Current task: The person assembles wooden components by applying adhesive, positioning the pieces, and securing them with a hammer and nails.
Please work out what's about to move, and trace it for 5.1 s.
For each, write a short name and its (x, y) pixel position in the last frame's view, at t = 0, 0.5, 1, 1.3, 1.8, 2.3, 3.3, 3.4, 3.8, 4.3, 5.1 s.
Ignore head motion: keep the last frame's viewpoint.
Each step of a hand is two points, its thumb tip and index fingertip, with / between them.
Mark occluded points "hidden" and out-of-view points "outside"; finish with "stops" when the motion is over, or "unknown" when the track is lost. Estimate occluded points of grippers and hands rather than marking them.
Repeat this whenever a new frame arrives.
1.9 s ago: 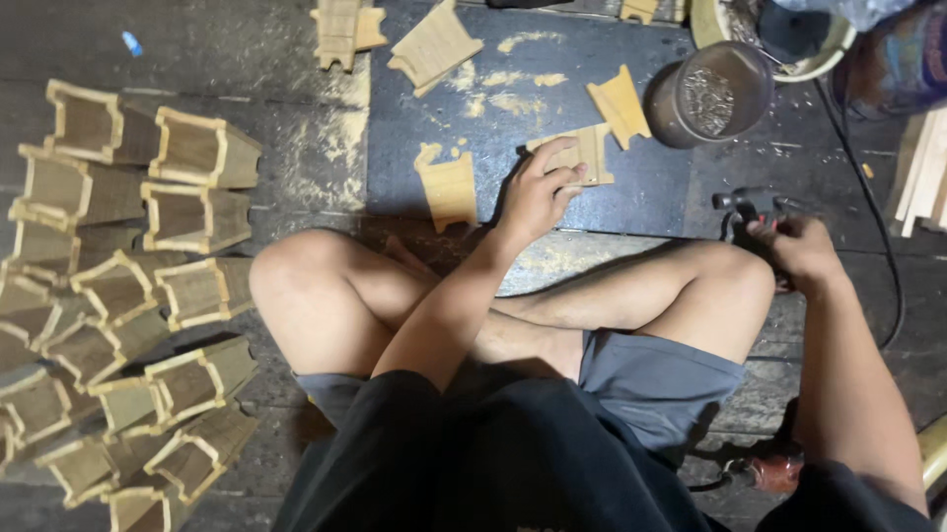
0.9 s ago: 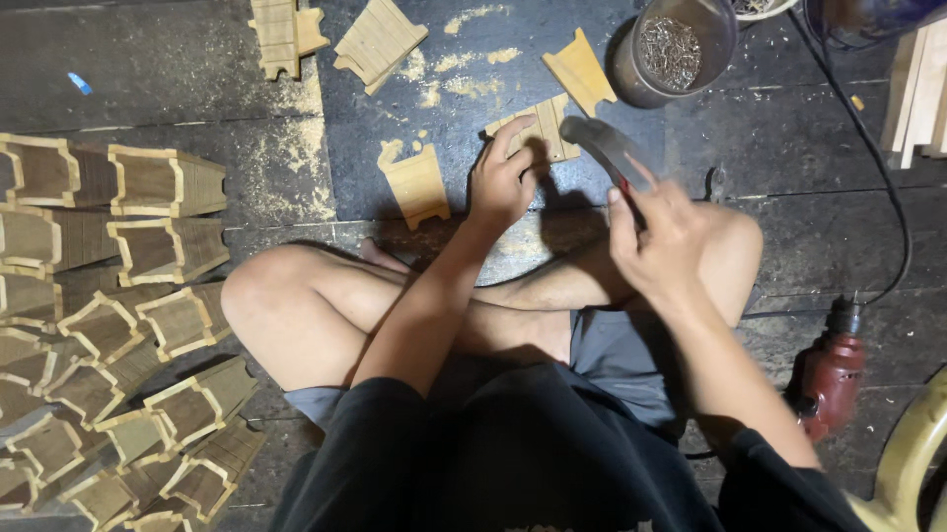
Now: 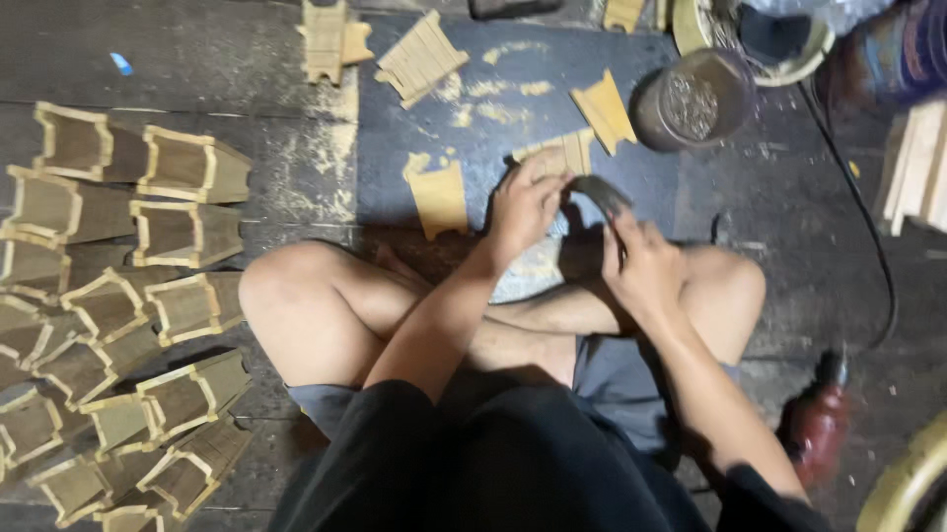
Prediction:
claw hammer with red and black handle: (610, 214) (628, 210) (603, 204) (606, 197) (611, 207) (623, 195) (721, 189) (749, 199) (746, 215) (721, 211) (721, 211)
left hand: (554, 193)/(564, 183) (557, 193)/(561, 184) (555, 191)/(564, 180) (552, 187)/(561, 174) (554, 193)/(563, 184) (561, 195)/(560, 187) (555, 191)/(564, 166) (551, 186)/(560, 158) (529, 189)/(513, 154) (531, 187)/(514, 161) (532, 191)/(517, 181)
right hand: (606, 227)/(609, 215) (620, 233)/(623, 226) (612, 228)/(619, 210) (610, 226)/(612, 206) (609, 229)/(616, 219) (619, 212)/(626, 198) (717, 208)/(725, 187) (739, 205)/(737, 200) (749, 218)/(752, 219) (695, 93)/(690, 81) (679, 98)/(691, 92)

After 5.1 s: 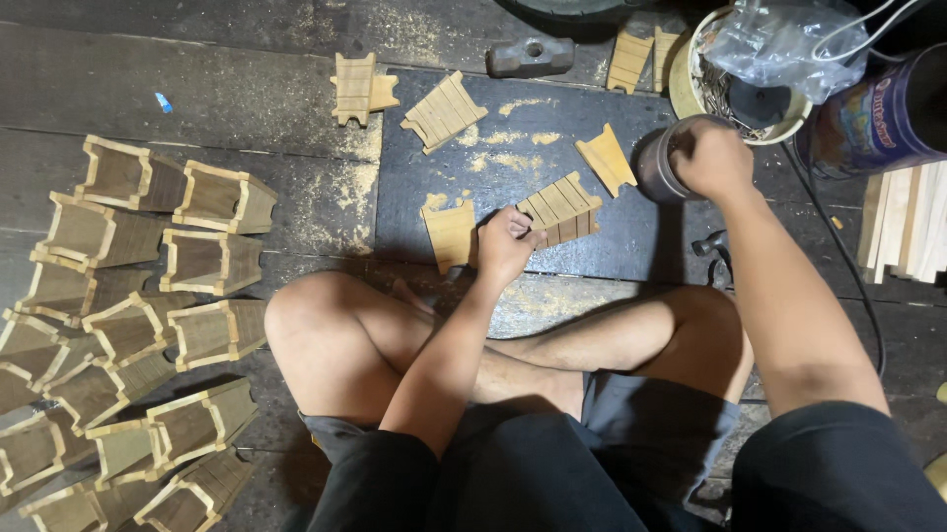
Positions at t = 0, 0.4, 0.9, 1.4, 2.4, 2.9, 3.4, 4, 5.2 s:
joined grooved wooden panels: (559, 211) (581, 214) (587, 219) (585, 216) (582, 215) (581, 213) (573, 210) (579, 213) (584, 213)
left hand: (543, 234)/(529, 224) (551, 240)/(544, 231) (553, 246)/(546, 242) (557, 240)/(547, 239) (555, 239)/(545, 240) (554, 241)/(547, 239) (551, 246)/(556, 229) (561, 246)/(551, 238) (563, 241)/(550, 238)
right hand: (678, 156)/(689, 151) (723, 182)/(717, 170) (689, 162)/(688, 158) (715, 138)/(718, 133) (577, 239)/(574, 233) (577, 239)/(570, 236) (579, 234)/(569, 241) (576, 251)/(570, 247) (733, 373)/(738, 374)

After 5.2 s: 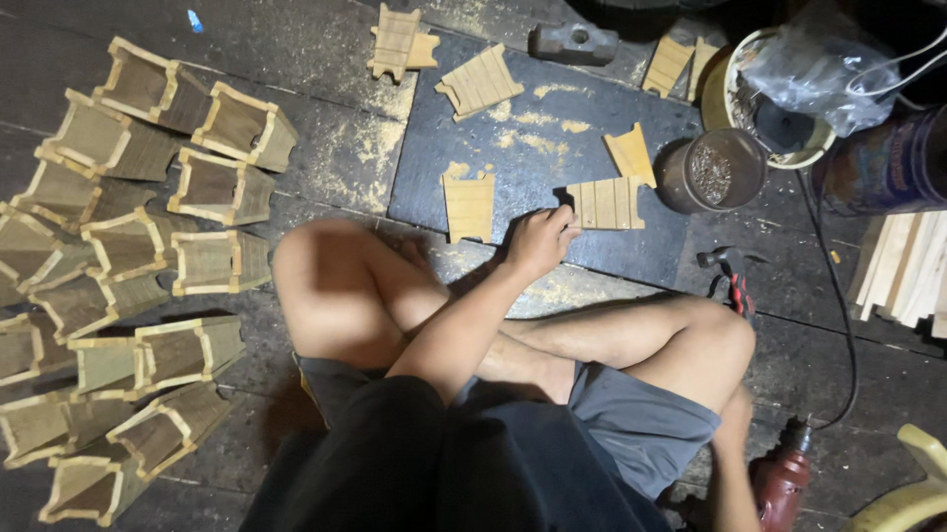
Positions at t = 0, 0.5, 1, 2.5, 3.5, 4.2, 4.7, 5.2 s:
claw hammer with red and black handle: (732, 276) (746, 279) (749, 278) (774, 271) (678, 249) (681, 256) (695, 255) (670, 254)
left hand: (580, 229)/(568, 224) (580, 229)/(569, 224) (579, 229)/(567, 224) (577, 230)/(562, 225) (586, 233)/(598, 228) (583, 238)/(580, 225) (578, 236)/(570, 232) (572, 237)/(569, 231)
right hand: (716, 385)/(720, 388) (739, 342)/(745, 332) (751, 315)/(776, 303) (758, 295)/(776, 286) (645, 282)/(661, 257) (649, 283)/(665, 257) (648, 283)/(671, 261) (621, 280)/(634, 261)

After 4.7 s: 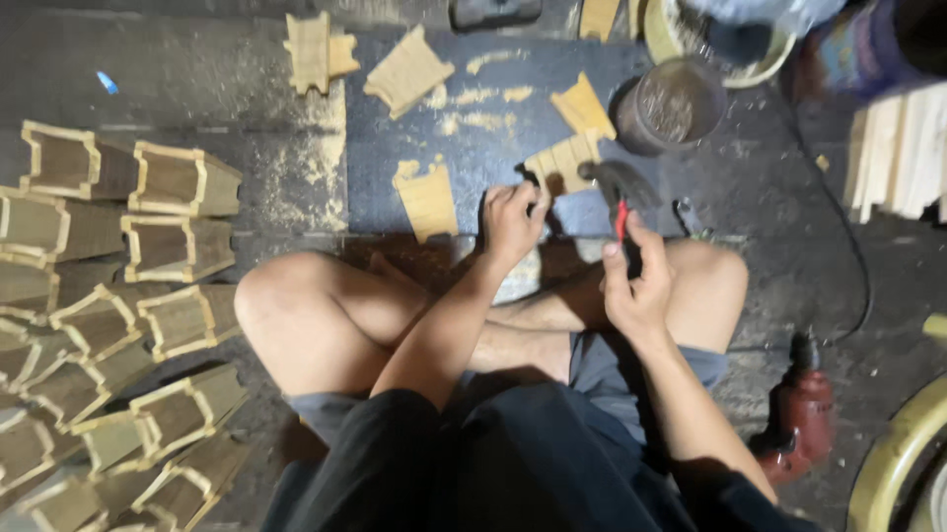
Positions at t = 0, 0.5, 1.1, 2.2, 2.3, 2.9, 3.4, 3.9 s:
claw hammer with red and black handle: (621, 216) (602, 218) (605, 210) (590, 214) (601, 215) (683, 216) (679, 221) (593, 195)
joined grooved wooden panels: (564, 164) (563, 163) (563, 165) (566, 156) (564, 163) (566, 163) (560, 141) (551, 151)
left hand: (545, 203)/(534, 201) (539, 204)/(534, 200) (544, 203)/(534, 206) (541, 200)/(536, 200) (541, 200)/(535, 202) (536, 167)/(524, 170) (549, 183)/(531, 185) (542, 195)/(529, 191)
right hand: (616, 239)/(634, 211) (588, 241)/(598, 219) (604, 238)/(609, 217) (593, 240)/(596, 223) (598, 238)/(603, 217) (662, 247)/(678, 219) (662, 253)/(673, 226) (595, 226)/(599, 202)

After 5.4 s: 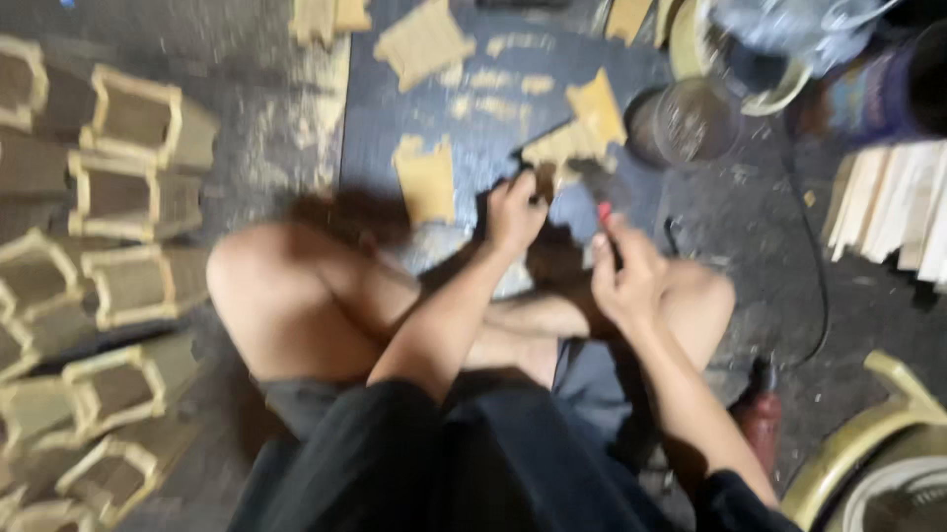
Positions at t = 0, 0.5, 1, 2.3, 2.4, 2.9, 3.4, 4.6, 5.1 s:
claw hammer with red and black handle: (604, 210) (625, 226) (803, 340) (732, 350) stops
joined grooved wooden panels: (562, 148) (558, 152) (607, 162) (628, 283) (606, 275) (528, 237) (335, 173) (531, 184) (566, 174)
yellow notched wooden panel: (596, 108) (596, 108) (596, 108) (596, 108) (596, 108) (596, 108) (596, 108) (572, 202) (574, 208)
left hand: (545, 199)/(539, 194) (545, 192)/(531, 187) (552, 171)/(533, 181) (579, 273)/(599, 283) (565, 275)/(593, 293) (493, 287)/(471, 179) (281, 205)/(291, 176) (533, 227)/(525, 153) (557, 212)/(560, 155)
right hand: (595, 243)/(602, 227) (618, 253)/(620, 233) (782, 353)/(801, 339) (665, 313)/(697, 279) (653, 307)/(663, 291) (579, 268)/(585, 255) (440, 156)/(470, 111) (573, 206)/(562, 197) (561, 222)/(578, 193)

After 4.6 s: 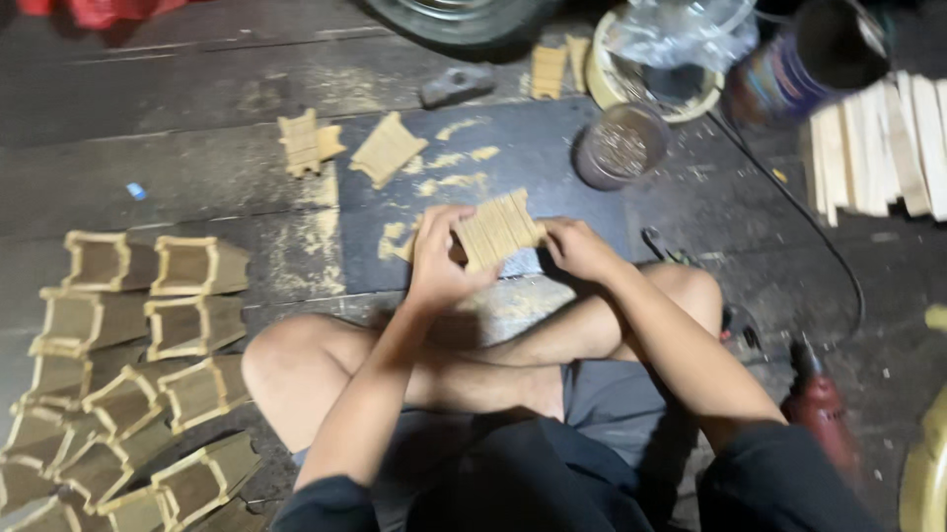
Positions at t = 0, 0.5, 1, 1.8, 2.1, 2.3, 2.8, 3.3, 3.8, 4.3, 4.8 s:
joined grooved wooden panels: (496, 231) (531, 214) stops
left hand: (499, 266)/(472, 209) (529, 248)/(516, 200) (519, 251)/(497, 218) (499, 242)/(493, 231) (498, 241)/(492, 230) (506, 244)/(498, 224) (532, 236)/(527, 237) stops
right hand: (546, 240)/(535, 234) (543, 256)/(551, 226) (551, 244)/(556, 230) (554, 233)/(554, 228) (556, 234)/(558, 230) (556, 235)/(558, 230) (628, 134)/(611, 121) (625, 140)/(623, 135) (650, 138)/(649, 139) (555, 236)/(559, 233) (550, 241)/(550, 235)

